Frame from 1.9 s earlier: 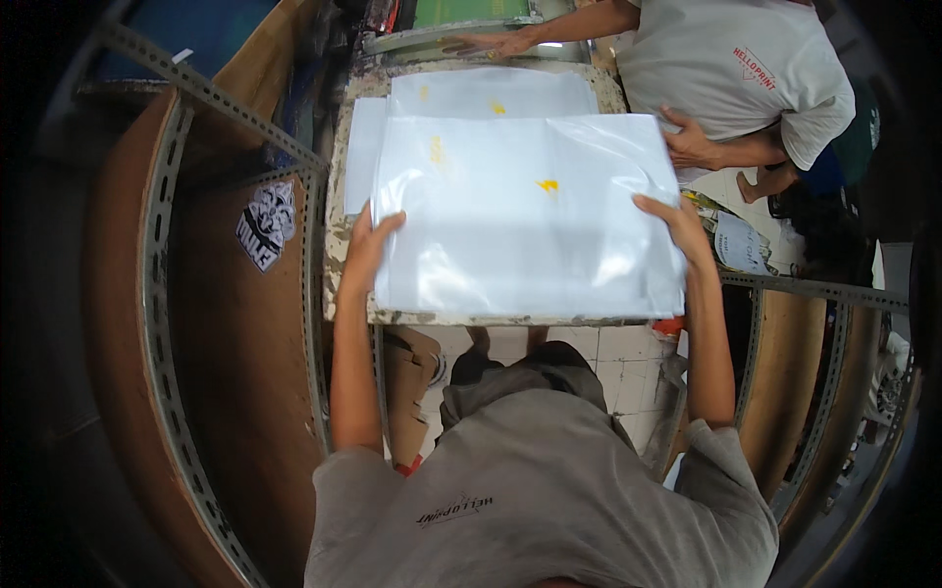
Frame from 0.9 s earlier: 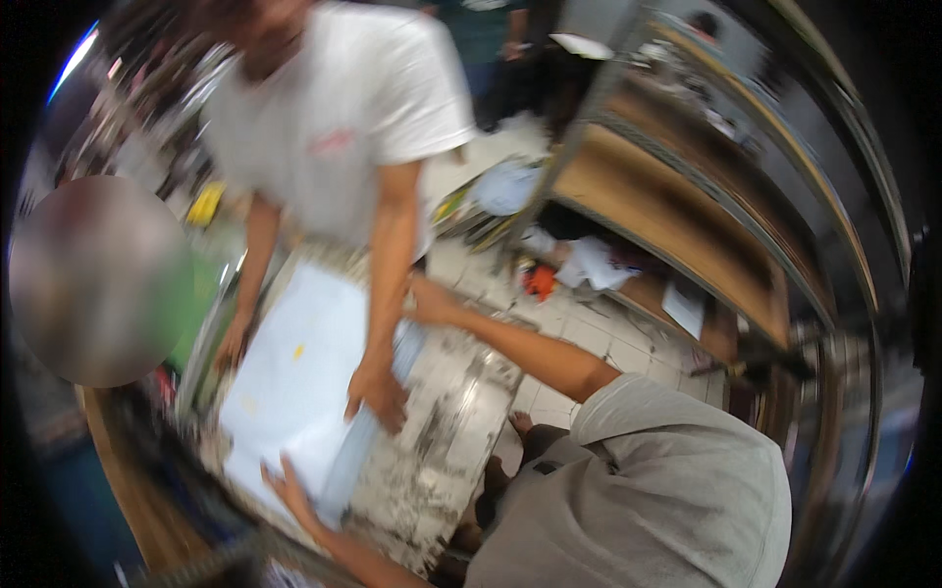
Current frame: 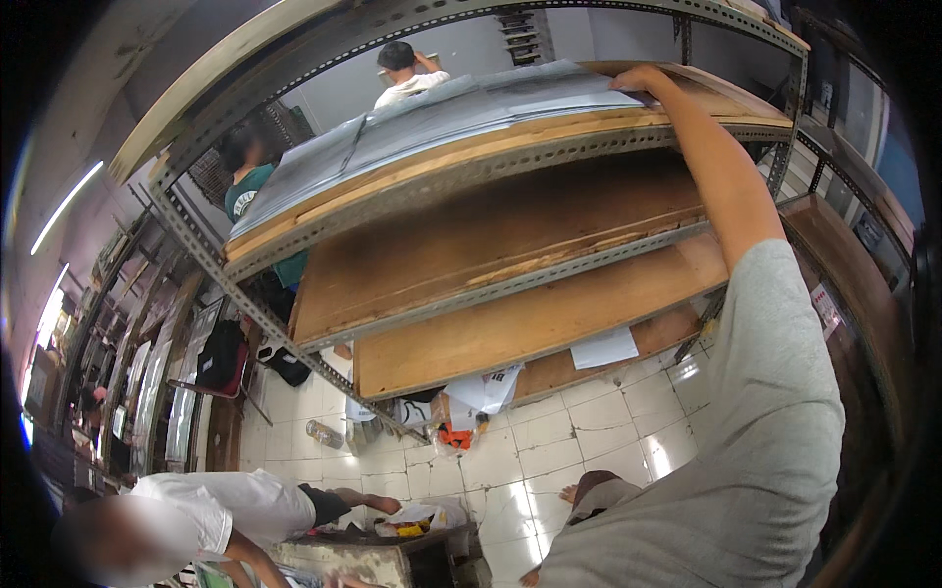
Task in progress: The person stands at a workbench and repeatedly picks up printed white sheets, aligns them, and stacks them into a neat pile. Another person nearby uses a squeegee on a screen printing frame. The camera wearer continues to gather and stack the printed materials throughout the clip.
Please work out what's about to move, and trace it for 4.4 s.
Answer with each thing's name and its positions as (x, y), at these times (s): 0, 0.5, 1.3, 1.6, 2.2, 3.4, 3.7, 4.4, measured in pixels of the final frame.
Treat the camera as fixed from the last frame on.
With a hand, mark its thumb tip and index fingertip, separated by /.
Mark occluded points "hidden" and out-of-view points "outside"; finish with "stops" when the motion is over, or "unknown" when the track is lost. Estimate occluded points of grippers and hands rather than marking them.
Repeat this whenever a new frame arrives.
stack of white printed sheets: (556, 91) (584, 93) (647, 135) (562, 78) (432, 128) (515, 130) (612, 172) (417, 577)
stack of white printed sheets: (417, 125) (417, 125) (417, 125) (417, 125) (417, 125) (518, 138) (613, 163) (435, 545)
left hand: (333, 573)/(321, 572) (592, 237)/(587, 233) (686, 156)/(680, 151) (580, 76)/(579, 74) (431, 122)/(423, 139) (485, 141)/(514, 134) (601, 238)/(564, 227) outside
right hand: (611, 83)/(627, 76) (621, 80)/(622, 86) (674, 87)/(667, 95) (590, 40)/(579, 41) (467, 83)/(474, 81) (554, 61)/(551, 75) (682, 124)/(671, 119) (437, 501)/(432, 495)

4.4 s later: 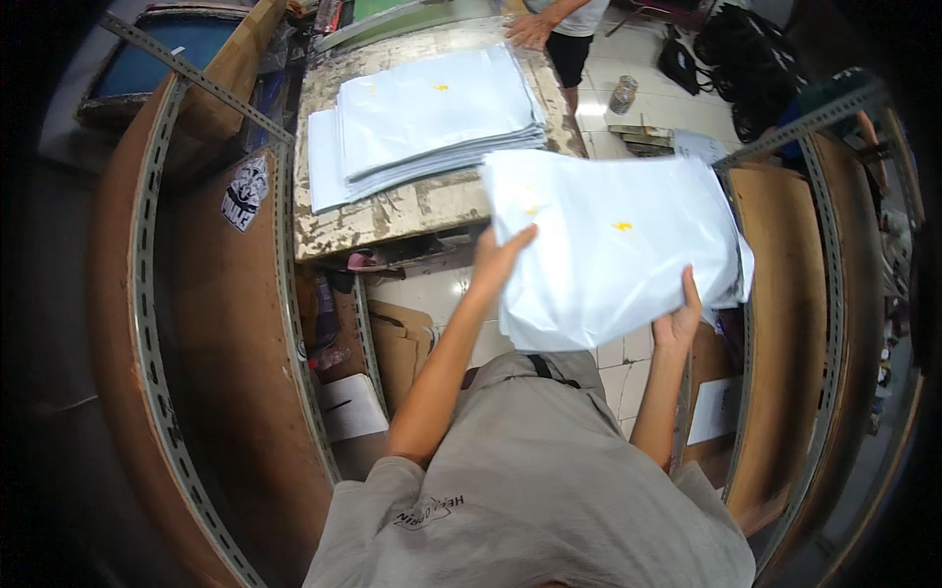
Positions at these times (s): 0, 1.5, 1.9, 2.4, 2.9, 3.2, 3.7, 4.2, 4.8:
stack of white printed sheets: (611, 244) (430, 118) (435, 102) (435, 102) (435, 102) (435, 102) (435, 102) (435, 102) hidden
stack of white printed sheets: hidden hidden hidden hidden hidden hidden (777, 278) (733, 238) (374, 96)
stack of white printed sheets: (614, 250) (432, 130) hidden hidden hidden hidden hidden hidden hidden
left hand: (534, 231)/(528, 226) (352, 137)/(338, 141) (366, 121)/(346, 113) (783, 145)/(777, 123) unknown
right hand: (688, 269)/(677, 254) (514, 139)/(537, 152) (903, 244)/(912, 245) unknown

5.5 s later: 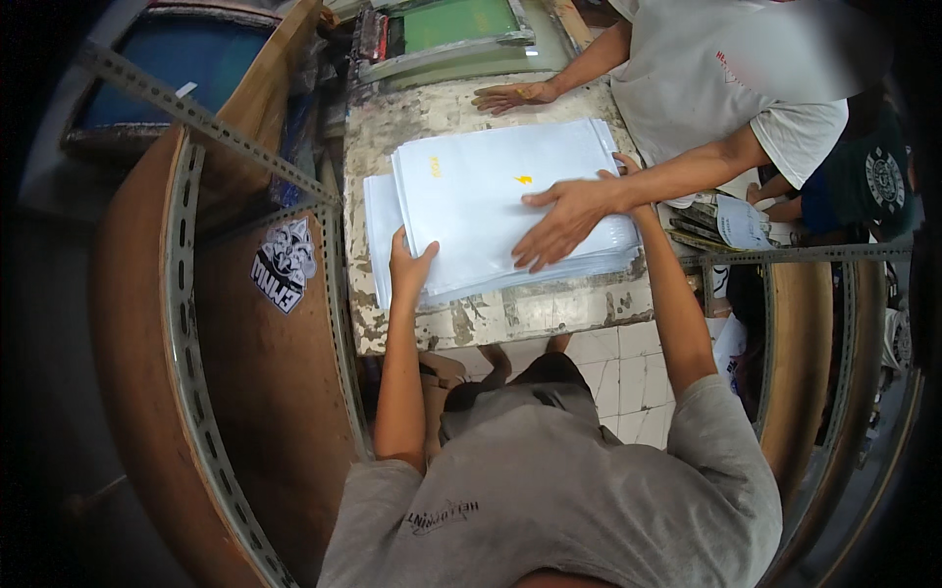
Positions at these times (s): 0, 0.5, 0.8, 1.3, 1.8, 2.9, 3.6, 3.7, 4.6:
stack of white printed sheets: (508, 198) (498, 117) stops
left hand: (434, 242)/(407, 225) (409, 296)/(401, 286) (474, 396)/(503, 394) (783, 568)/(800, 530) outside (491, 451)/(491, 445) (495, 385)/(494, 381) (494, 397)/(492, 390) (488, 377)/(495, 379)
right hand: (603, 175)/(619, 156) (647, 340)/(644, 338) (654, 347)/(651, 346) (644, 329)/(641, 328) (632, 349)/(629, 349) (685, 262)/(688, 255) (655, 252)/(659, 249) (657, 252)/(658, 249) (663, 234)/(660, 235)

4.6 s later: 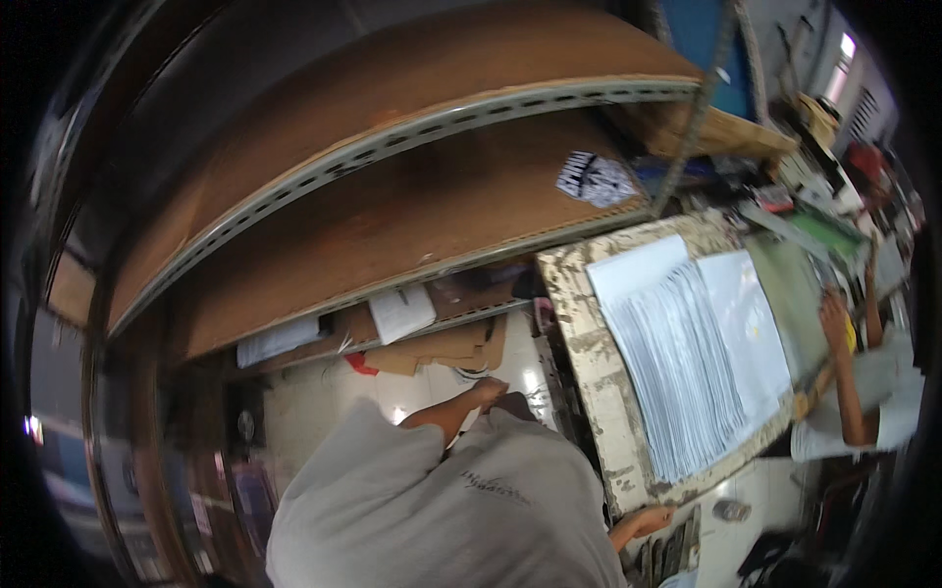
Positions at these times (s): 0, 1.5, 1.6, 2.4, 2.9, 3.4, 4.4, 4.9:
left hand: (509, 386)/(507, 394) (517, 326)/(516, 326) (522, 328)/(522, 327) (547, 340)/(545, 330) (542, 336)/(542, 328) (537, 335)/(538, 328) stops

